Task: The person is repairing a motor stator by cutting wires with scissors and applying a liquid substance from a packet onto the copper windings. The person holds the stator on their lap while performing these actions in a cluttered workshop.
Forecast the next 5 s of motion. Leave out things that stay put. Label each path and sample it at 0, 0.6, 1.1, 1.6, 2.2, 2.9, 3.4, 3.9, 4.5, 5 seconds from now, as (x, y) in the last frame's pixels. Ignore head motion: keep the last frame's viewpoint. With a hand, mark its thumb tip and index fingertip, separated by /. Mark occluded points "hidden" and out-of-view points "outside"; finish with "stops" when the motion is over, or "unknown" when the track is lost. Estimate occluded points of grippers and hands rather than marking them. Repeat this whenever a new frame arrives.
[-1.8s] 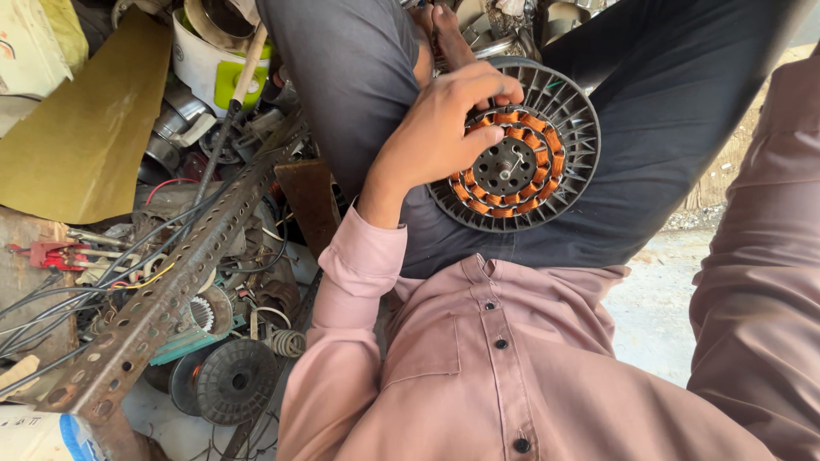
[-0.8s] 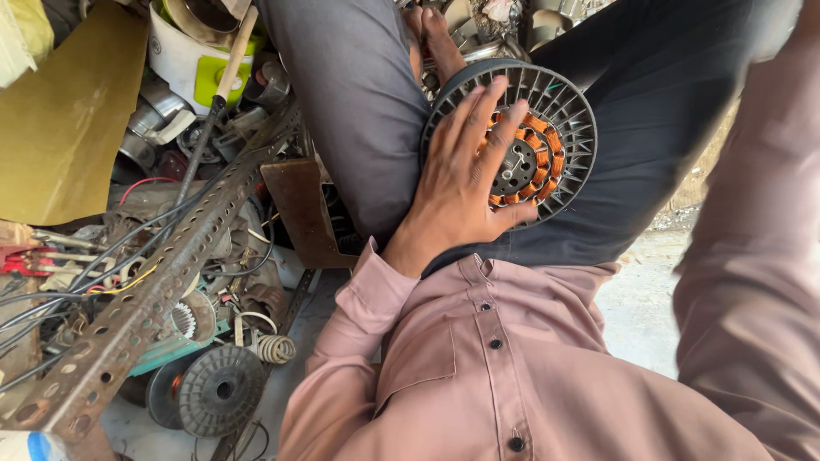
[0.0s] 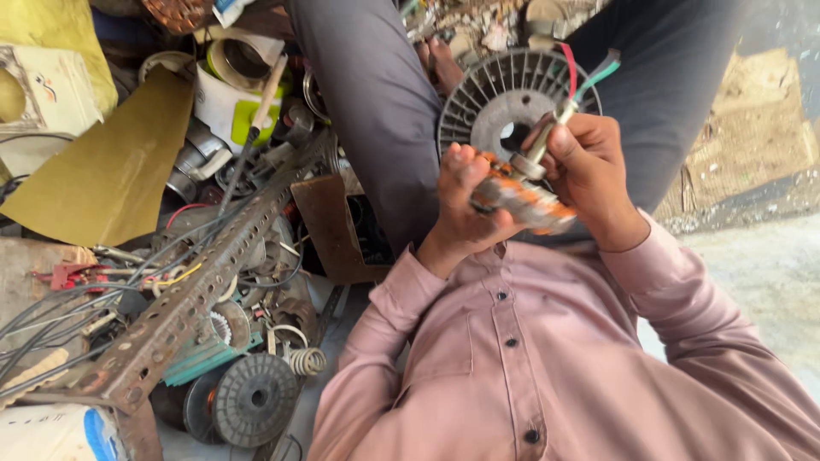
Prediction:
copper-wound motor stator with lead wires: (519, 195) (519, 118) (522, 124) (523, 125) (522, 127) (522, 133) (519, 134) (511, 126) (513, 136) (506, 128)
grey-handled scissors: hidden hidden hidden hidden hidden hidden hidden outside (611, 132) (613, 129)
left hand: (549, 214)/(503, 217) (490, 172)/(479, 120) (507, 158)/(490, 114) (511, 160)/(493, 112) (530, 155)/(533, 123) (542, 138)/(548, 127) (526, 125)/(540, 119) (541, 121)/(544, 107) (565, 130)/(565, 119) (558, 120)/(560, 106)
right hand: (556, 126)/(532, 147) (577, 150)/(564, 118) (558, 168)/(541, 143) (558, 176)/(538, 146) (531, 144)/(539, 135) (586, 134)/(586, 119) outside outside (632, 171)/(634, 114) (623, 160)/(636, 118)

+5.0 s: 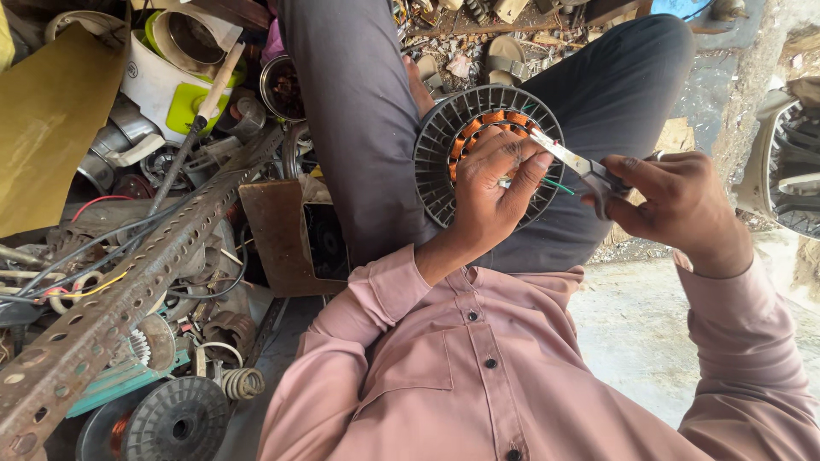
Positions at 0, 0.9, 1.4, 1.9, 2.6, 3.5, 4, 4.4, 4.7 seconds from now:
copper-wound motor stator with lead wires: (496, 156) (502, 164) (505, 167) (512, 153) (519, 161) (520, 166) (521, 165) (521, 162) (516, 155)
grey-handled scissors: (587, 170) (599, 174) (580, 186) (609, 226) (576, 215) (589, 207) (616, 203) (609, 209) (590, 223)
left hand: (547, 155)/(550, 142) (536, 127)/(544, 133) (515, 90)/(534, 86) (559, 180)/(560, 164) (559, 177)/(553, 164) (562, 178)/(561, 171) (537, 120)/(544, 122) (473, 72)/(421, 6) (549, 185)/(547, 166)
right hand: (593, 200)/(609, 163) (576, 216)/(586, 194) (565, 227)/(571, 208) (598, 260)/(608, 230) (575, 260)/(588, 222) (580, 250)/(595, 217) (591, 240)/(605, 215) (588, 249)/(602, 221) (581, 263)/(593, 230)

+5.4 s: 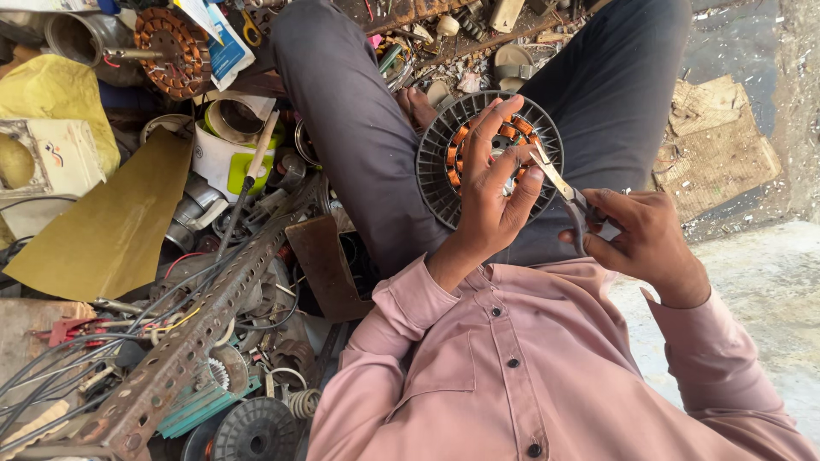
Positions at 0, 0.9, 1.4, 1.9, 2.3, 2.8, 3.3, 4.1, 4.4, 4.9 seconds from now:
copper-wound motor stator with lead wires: (492, 158) (494, 161) (484, 165) (507, 138) (507, 138) (495, 150) (475, 171) (499, 167) stops
grey-handled scissors: (568, 195) (607, 158) outside hidden hidden hidden outside stops
left hand: (539, 167)/(540, 156) (545, 161)/(544, 159) (533, 139)/(537, 143) (396, 57)/(369, 19) (511, 140)/(513, 136) (454, 132)/(451, 113) (449, 133)/(447, 126) (416, 135)/(418, 115) (432, 132)/(431, 111) (447, 116)/(445, 100)
right hand: (581, 232)/(577, 198) (588, 201)/(598, 178) outside outside (583, 55)/(602, 64) (517, 179)/(524, 143) (476, 188)/(477, 178) outside outside outside

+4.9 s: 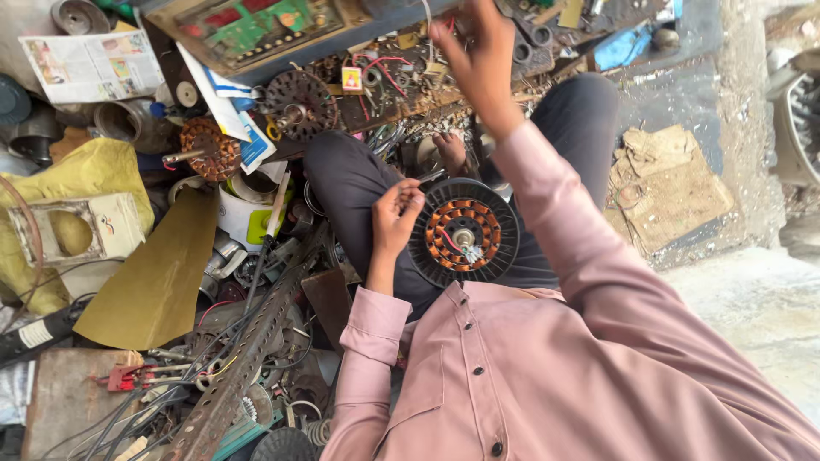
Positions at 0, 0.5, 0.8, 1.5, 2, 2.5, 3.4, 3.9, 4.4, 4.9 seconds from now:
white and blue liquid packet: hidden hidden hidden hidden (534, 152) (447, 341) (290, 308) (295, 288) (298, 286) (303, 367)
left hand: (420, 199)/(418, 185) (423, 190)/(422, 179) (430, 198)/(430, 191) (433, 192)/(433, 188) (435, 219)/(428, 209) (404, 399)/(392, 386) (260, 308)/(257, 302) (261, 289)/(261, 281) (267, 286)/(268, 281) (290, 367)/(283, 369)
right hand: (437, 36)/(459, 20) (560, 30)/(603, 8) (572, 13)/outside (546, 49)/(547, 46) (539, 153)/(531, 149) (426, 371)/(410, 360) (280, 284)/(283, 284) (277, 262)/(281, 264) (293, 260)/(294, 263) (332, 290)/(317, 279)

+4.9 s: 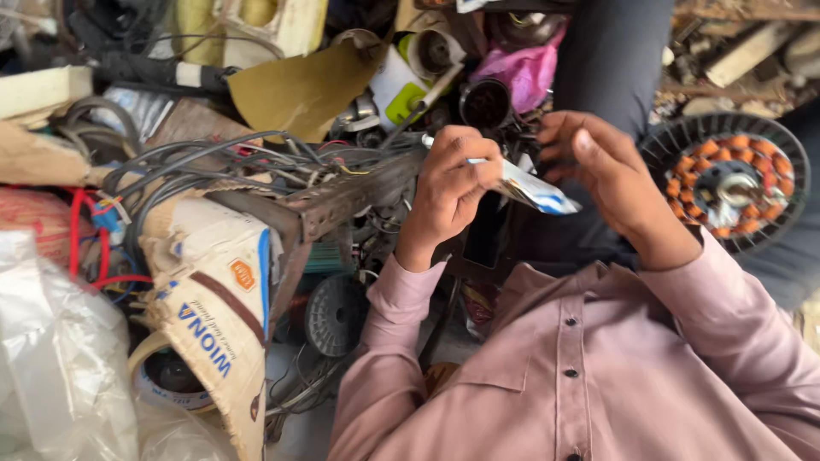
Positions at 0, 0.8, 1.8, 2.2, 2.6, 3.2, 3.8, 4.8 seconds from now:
copper-wound motor stator with lead wires: (730, 186) (738, 186) (708, 182) (703, 178) (702, 178) (700, 176) (698, 178) (695, 182)
white and blue liquid packet: (519, 183) outside outside outside outside outside outside outside
left hand: (502, 178)/(500, 173) (679, 239)/(776, 130) (695, 231)/(706, 140) (703, 226)/(698, 135) (703, 227)/(698, 133) (702, 226)/(694, 132) (701, 228)/(692, 141) (686, 225)/(692, 143)
right hand: (575, 133)/(540, 131) outside outside outside outside outside outside outside

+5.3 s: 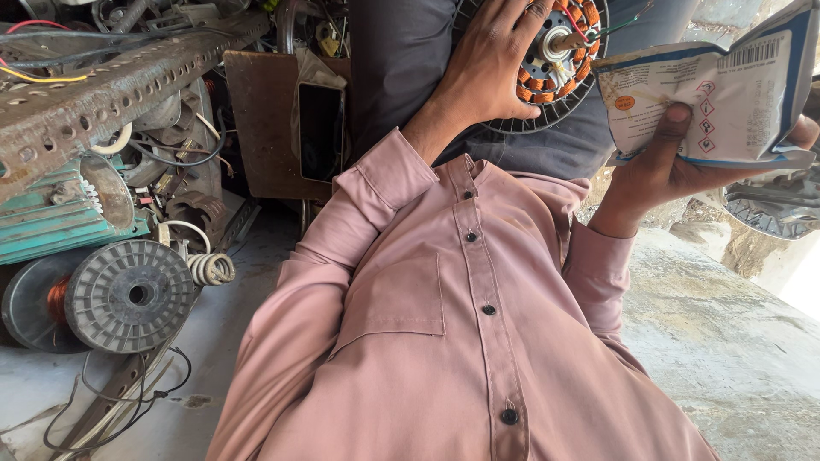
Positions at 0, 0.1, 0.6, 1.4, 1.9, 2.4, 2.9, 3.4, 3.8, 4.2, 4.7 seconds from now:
white and blue liquid packet: (702, 100) (701, 100) (702, 102) (707, 117) (706, 114) (708, 109) (707, 111) (704, 117) (702, 120) (706, 117) (705, 114)
right hand: (673, 118)/(790, 157) (672, 117)/(789, 156) (677, 119)/(786, 155) (687, 132)/(791, 170) (684, 130)/(788, 162) (687, 124)/(794, 158) (679, 127)/(803, 150) (673, 135)/(800, 167) stops

